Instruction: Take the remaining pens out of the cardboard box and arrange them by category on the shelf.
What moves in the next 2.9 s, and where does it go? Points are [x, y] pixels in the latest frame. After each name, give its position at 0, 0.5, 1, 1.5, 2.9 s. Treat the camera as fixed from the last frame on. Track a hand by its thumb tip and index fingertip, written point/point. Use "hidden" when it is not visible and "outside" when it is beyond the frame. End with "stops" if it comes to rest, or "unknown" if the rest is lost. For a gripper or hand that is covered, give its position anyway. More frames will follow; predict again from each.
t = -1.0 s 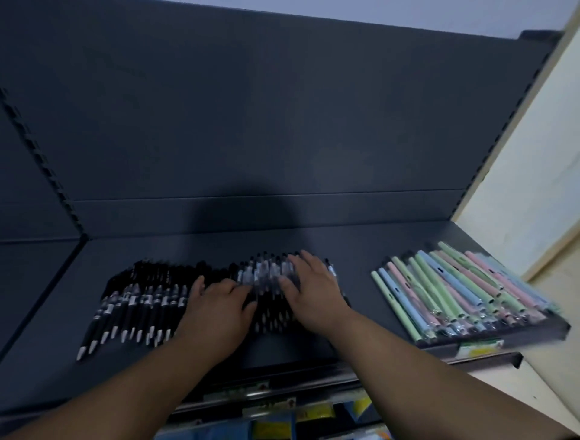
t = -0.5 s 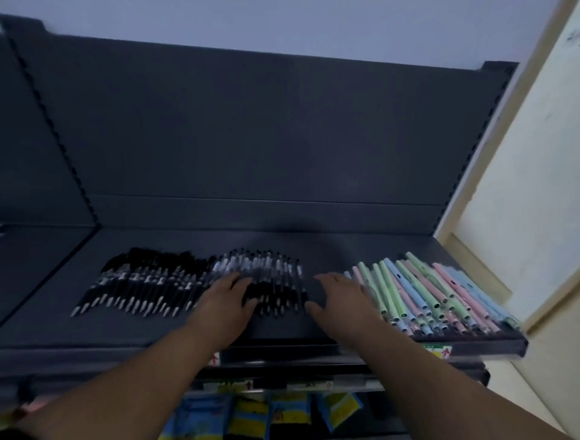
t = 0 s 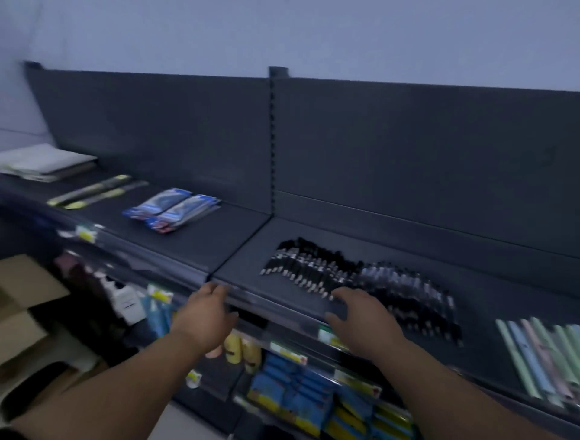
stack of blue set-square packs: [157, 204] [157, 204] [157, 204] [171, 203] [136, 194]
stack of blue set-square packs: [184, 212] [184, 212] [184, 212] [182, 221] [149, 198]
left hand: [237, 310]/[228, 284] [77, 293]/[74, 273] [141, 211]/[132, 200] [168, 214]/[167, 194] [97, 204]/[101, 196]
right hand: [323, 309]/[330, 286] [141, 283]/[152, 271] [167, 215]/[178, 209] [168, 211]/[180, 208] [110, 201]/[126, 194]

